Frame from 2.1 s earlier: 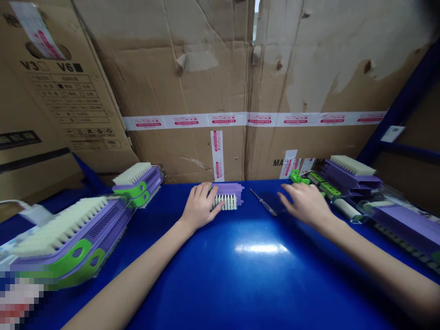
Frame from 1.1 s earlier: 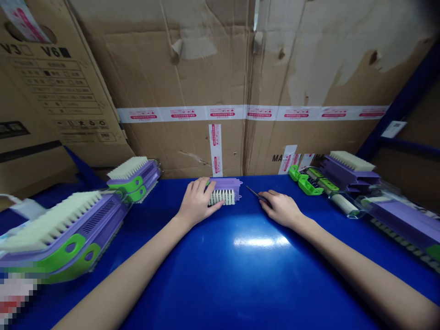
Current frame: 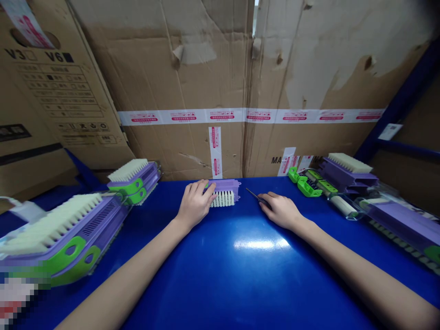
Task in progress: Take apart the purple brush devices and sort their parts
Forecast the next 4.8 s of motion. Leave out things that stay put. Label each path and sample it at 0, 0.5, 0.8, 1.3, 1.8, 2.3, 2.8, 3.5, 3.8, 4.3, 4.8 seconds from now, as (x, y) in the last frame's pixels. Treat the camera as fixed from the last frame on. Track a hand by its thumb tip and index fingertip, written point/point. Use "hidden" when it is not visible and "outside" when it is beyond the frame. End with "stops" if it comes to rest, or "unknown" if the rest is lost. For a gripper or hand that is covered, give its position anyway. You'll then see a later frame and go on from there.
left hand: (215, 195)/(215, 185) (220, 200)/(214, 185) (219, 198)/(214, 185) (215, 195)/(214, 185) (223, 205)/(214, 184) (221, 202)/(213, 185) (218, 199)/(215, 185) (215, 196)/(214, 184) (214, 196)/(214, 184) (221, 201)/(214, 184) (219, 199)/(214, 185)
right hand: (262, 203)/(258, 198) (262, 202)/(258, 199) (262, 203)/(258, 198) (262, 203)/(258, 198) (262, 203)/(258, 198) (262, 203)/(258, 198) (262, 203)/(258, 198) (263, 203)/(258, 190) stops

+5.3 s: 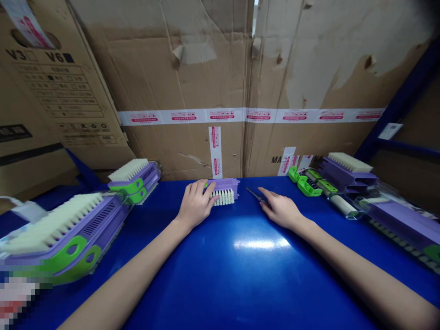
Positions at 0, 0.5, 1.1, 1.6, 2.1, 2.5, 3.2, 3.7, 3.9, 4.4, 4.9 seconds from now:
purple brush body with white bristles: (222, 192) (222, 191) (222, 190) (221, 191) (223, 192) (224, 191) (229, 194) (236, 197) (234, 197) (247, 190) (247, 192)
green U-shaped end cap: (206, 184) (206, 185) (205, 185) (205, 186) (206, 187) (210, 195) (217, 208) (215, 204) (215, 203) (213, 199) (210, 197)
left hand: (217, 196)/(214, 184) (220, 198)/(212, 182) (220, 199)/(212, 183) (218, 198)/(213, 184) (218, 199)/(214, 184) (216, 202)/(218, 187) (226, 200)/(219, 181) (231, 207)/(232, 186) (232, 206)/(230, 186) (227, 201)/(217, 180) (222, 200)/(224, 185)
right hand: (263, 202)/(259, 188) (263, 202)/(259, 188) (263, 202)/(259, 188) (263, 202)/(259, 188) (263, 202)/(259, 188) (263, 202)/(259, 188) (263, 202)/(259, 188) (246, 204)/(242, 183) (245, 201)/(238, 183) (257, 198)/(253, 177) (258, 200)/(253, 176)

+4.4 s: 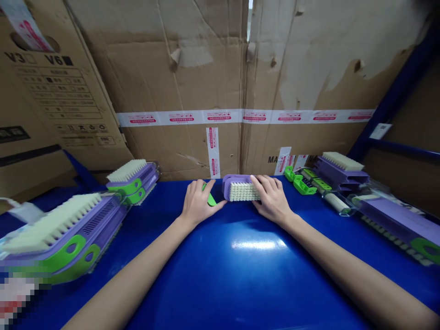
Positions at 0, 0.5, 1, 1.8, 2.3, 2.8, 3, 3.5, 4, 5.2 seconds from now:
purple brush body with white bristles: (243, 189) (243, 190) (241, 195) (243, 192) (251, 185) (270, 179) (265, 182) stops
green U-shaped end cap: (209, 195) (204, 194) (199, 193) stops
metal coil spring: hidden hidden hidden hidden (223, 191) (219, 179) (216, 181) (228, 190) (232, 187) (237, 196)
small green pusher plate: hidden hidden hidden hidden hidden (237, 177) (231, 176) (245, 200) (254, 188) (247, 187)
left hand: (224, 200)/(214, 180) (220, 199)/(221, 184) (224, 208)/(228, 200) (226, 201)/(230, 197) (220, 192)/(220, 192) (207, 184)/(207, 183) (209, 185)/(209, 184) (211, 182)/(210, 186) (214, 183)/(212, 187) (233, 202)/(228, 199)
right hand: (254, 196)/(249, 176) (255, 198)/(249, 174) (251, 200)/(244, 177) (254, 199)/(247, 174) (260, 193)/(256, 169) (270, 187)/(282, 165) (263, 188)/(275, 168) (249, 193)/(249, 177) (251, 187)/(249, 177) (249, 194)/(247, 179)

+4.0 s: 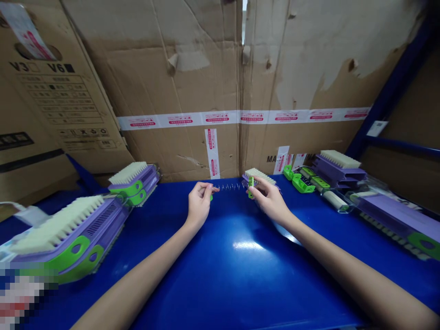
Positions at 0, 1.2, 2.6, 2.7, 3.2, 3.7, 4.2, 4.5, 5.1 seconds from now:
metal coil spring: (231, 187) (236, 195) (230, 185) (230, 185) (230, 186) (230, 186) (233, 188) (231, 205) (234, 197)
small green pusher plate: (252, 187) (245, 186) (338, 177) (339, 177) (339, 184) (339, 190) (338, 198) stops
left hand: (213, 184)/(212, 188) (232, 201)/(227, 199) (226, 188)/(226, 197) (226, 188)/(226, 197) (225, 189)/(226, 198) (226, 189)/(226, 198) (231, 198)/(226, 195) (233, 207)/(232, 202) (228, 198)/(225, 192)
right hand: (249, 186)/(248, 177) (247, 193)/(246, 179) (331, 184)/(334, 184) (332, 184)/(337, 185) (331, 190)/(339, 187) (334, 190)/(339, 188) (280, 178)/(279, 169) (240, 210)/(231, 201) (248, 199)/(245, 196)

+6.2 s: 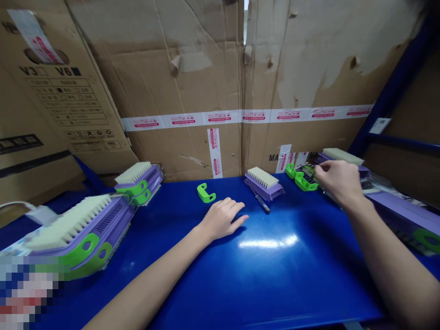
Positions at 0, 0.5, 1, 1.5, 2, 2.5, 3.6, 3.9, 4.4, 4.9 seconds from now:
green U-shaped end cap: (206, 193) (206, 193) (206, 193) (206, 193) (203, 188) (213, 190) (244, 200) (242, 201) (240, 211) (297, 163)
metal coil spring: (311, 171) hidden hidden hidden hidden hidden (347, 216) stops
left hand: (247, 217)/(245, 209) (246, 217)/(244, 209) (245, 217)/(244, 210) (245, 217)/(243, 210) (221, 200)/(215, 197) (220, 199)/(212, 199) (234, 210)/(237, 205) (234, 211)/(239, 205) (229, 203)/(229, 197) (228, 204)/(226, 199)
right hand: (318, 168)/(316, 170) (337, 182)/(335, 188) (332, 194)/(331, 193) (332, 195)/(331, 189) unknown

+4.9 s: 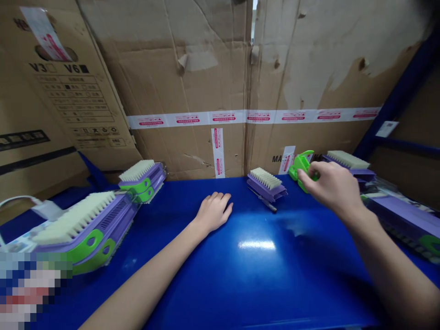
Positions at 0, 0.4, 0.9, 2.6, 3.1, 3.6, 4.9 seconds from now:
green U-shaped end cap: (305, 165) (317, 193) (321, 201) (325, 200) stops
purple brush device with green end: (407, 222) (407, 222) (407, 222) (409, 222) (398, 210) (388, 198) (250, 209)
left hand: (231, 204)/(229, 199) (231, 204)/(230, 199) (231, 205)/(230, 200) (232, 205)/(230, 201) (232, 205)/(230, 200) (232, 206)/(230, 201) (212, 196)/(210, 194)
right hand: (299, 174)/(311, 183) (319, 198)/(322, 199) (322, 204)/(320, 201) (365, 200)/(381, 195) unknown

